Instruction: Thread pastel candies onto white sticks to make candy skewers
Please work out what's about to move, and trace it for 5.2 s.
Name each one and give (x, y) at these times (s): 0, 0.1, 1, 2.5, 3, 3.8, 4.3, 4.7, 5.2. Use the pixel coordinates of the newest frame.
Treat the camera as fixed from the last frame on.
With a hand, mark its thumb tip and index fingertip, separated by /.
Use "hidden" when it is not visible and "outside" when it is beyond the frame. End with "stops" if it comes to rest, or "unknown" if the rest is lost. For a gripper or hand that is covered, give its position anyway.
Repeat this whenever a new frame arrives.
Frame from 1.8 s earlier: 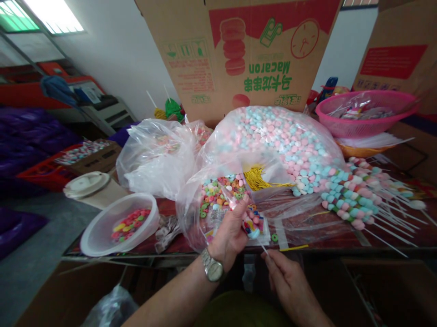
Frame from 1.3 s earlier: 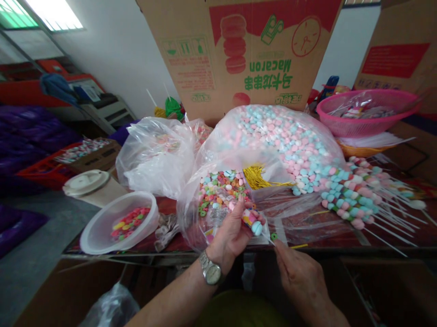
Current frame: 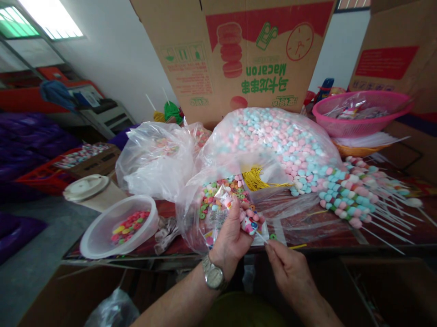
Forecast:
pastel candy skewer: (242, 214) (240, 213) (244, 219) (238, 220) (239, 223) (230, 218) (242, 228) (249, 244) (251, 257)
clear printed candy wrapper: (238, 211) (239, 211) (242, 217) (238, 220) (239, 223) (230, 218) (244, 229) (250, 243) (251, 257)
left hand: (237, 196)/(246, 208) (239, 195)/(247, 206) (229, 193)/(238, 203) (226, 189)/(229, 198) (232, 197)/(243, 209) (262, 223)/(276, 242) (239, 237)/(244, 214) (261, 247)/(266, 247) (265, 250)/(264, 257)
right hand: (270, 250)/(263, 253) (267, 248)/(262, 257) (278, 251)/(274, 256) (266, 255)/(262, 265) (261, 249)/(255, 254) (261, 250)/(252, 246) (280, 241)/(289, 261) (281, 229)/(276, 235) (260, 242)/(262, 256)

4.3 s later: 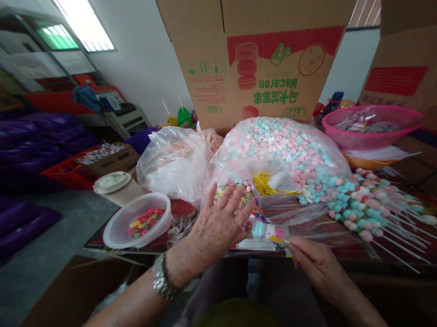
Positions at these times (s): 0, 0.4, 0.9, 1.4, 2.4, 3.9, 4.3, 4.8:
pastel candy skewer: (254, 229) (260, 245) (261, 257) (252, 245) (238, 227) (257, 257) (253, 256) (251, 257)
clear printed candy wrapper: (255, 230) (261, 244) (261, 257) (252, 245) (238, 227) (256, 260) (252, 259) (250, 260)
left hand: (251, 237)/(257, 216) (272, 248)/(276, 249) (275, 251)/(274, 259) (267, 282)/(255, 271) (246, 223)/(248, 227) (259, 229)/(262, 240) (258, 228)/(258, 237) (258, 235)/(260, 237)
right hand: (290, 245)/(298, 265) (291, 232)/(286, 239) (270, 245)/(272, 258) (271, 273)/(265, 274) (268, 182)/(270, 185) (262, 231)/(263, 227) (271, 232)/(272, 242) (258, 234)/(259, 242)

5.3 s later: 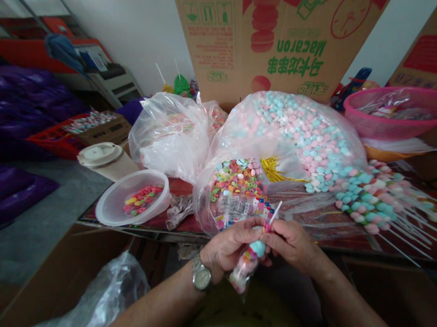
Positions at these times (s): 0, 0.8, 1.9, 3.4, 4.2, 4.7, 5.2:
pastel candy skewer: (250, 258) (216, 227) hidden hidden hidden hidden hidden
clear printed candy wrapper: (249, 260) (216, 227) hidden hidden hidden hidden hidden
pastel candy skewer: hidden hidden hidden hidden (304, 224) (276, 212) (264, 199)
clear printed candy wrapper: hidden hidden (250, 195) (285, 207) (288, 215) (272, 204) (263, 194)
left hand: (264, 237)/(270, 227) (216, 234)/(233, 247) (256, 201)/(252, 204) (281, 206)/(282, 211) (287, 215)/(281, 200) (284, 195)/(289, 211) (280, 199)/(285, 212)
right hand: (262, 239)/(266, 251) (226, 243)/(224, 262) unknown

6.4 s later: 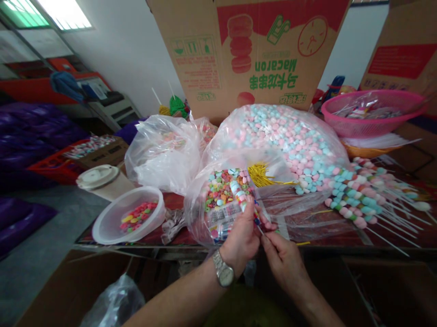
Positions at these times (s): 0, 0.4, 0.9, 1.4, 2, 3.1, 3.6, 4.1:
pastel candy skewer: (244, 200) (248, 195) (246, 229) (250, 240) (226, 274) (228, 225) (230, 233) (230, 241)
clear printed candy wrapper: (244, 200) (249, 197) (252, 229) (253, 236) (226, 274) (228, 225) (230, 233) (230, 241)
gold twist tie: hidden hidden hidden hidden hidden (275, 170) (276, 164) (240, 216)
left hand: (249, 194)/(259, 210) (271, 212)/(284, 228) (248, 237)/(254, 219) (265, 230)/(263, 244) (256, 255)/(245, 254) (233, 211)/(236, 214) (236, 212)/(238, 217) (241, 218)/(243, 228)
right hand: (265, 238)/(259, 246) (267, 238)/(256, 231) (281, 240)/(287, 259) (266, 228)/(262, 225) (262, 254)/(247, 247) (282, 172)/(278, 174) (281, 168)/(279, 174) (242, 218)/(239, 193)

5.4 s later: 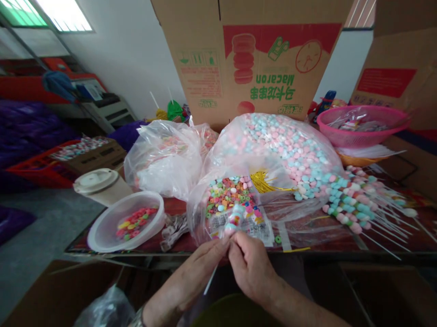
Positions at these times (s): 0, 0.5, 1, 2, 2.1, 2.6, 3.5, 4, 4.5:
pastel candy skewer: hidden hidden hidden hidden hidden hidden (311, 227) (287, 238) (259, 234)
clear printed candy wrapper: hidden hidden (243, 207) (268, 235) (266, 233) (236, 210) (263, 223) (271, 232) (244, 218)
left hand: (234, 241)/(237, 251) (259, 241)/(257, 244) (231, 204)/(232, 209) (268, 239)/(264, 245) (264, 238)/(262, 242) (231, 217)/(237, 212) (258, 227)/(267, 223) (261, 228)/(268, 220) (238, 194)/(240, 192)

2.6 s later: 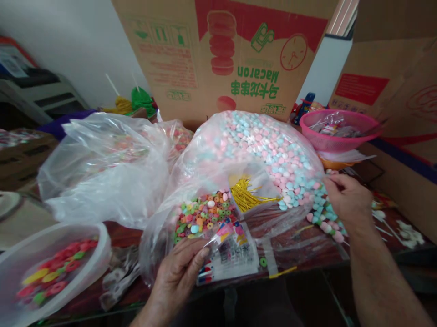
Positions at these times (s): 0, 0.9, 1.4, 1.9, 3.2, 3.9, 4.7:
pastel candy skewer: hidden (303, 255) (277, 270) (244, 278) (228, 253) (244, 275) (235, 321)
clear printed candy wrapper: (213, 242) (249, 263) (259, 273) (224, 259) (226, 253) (247, 276) (235, 321)
left hand: (207, 253)/(214, 246) (243, 270)/(254, 262) (247, 269)/(255, 255) (215, 227)/(219, 218) (242, 240)/(238, 261) (244, 290)/(245, 257) (253, 277)/(249, 307)
right hand: (325, 184)/(323, 186) (349, 274)/(333, 258) (317, 287)/(300, 278) (268, 308)/(264, 322) (252, 299)/(245, 317) (279, 287)/(293, 316) (270, 261)/(263, 252)

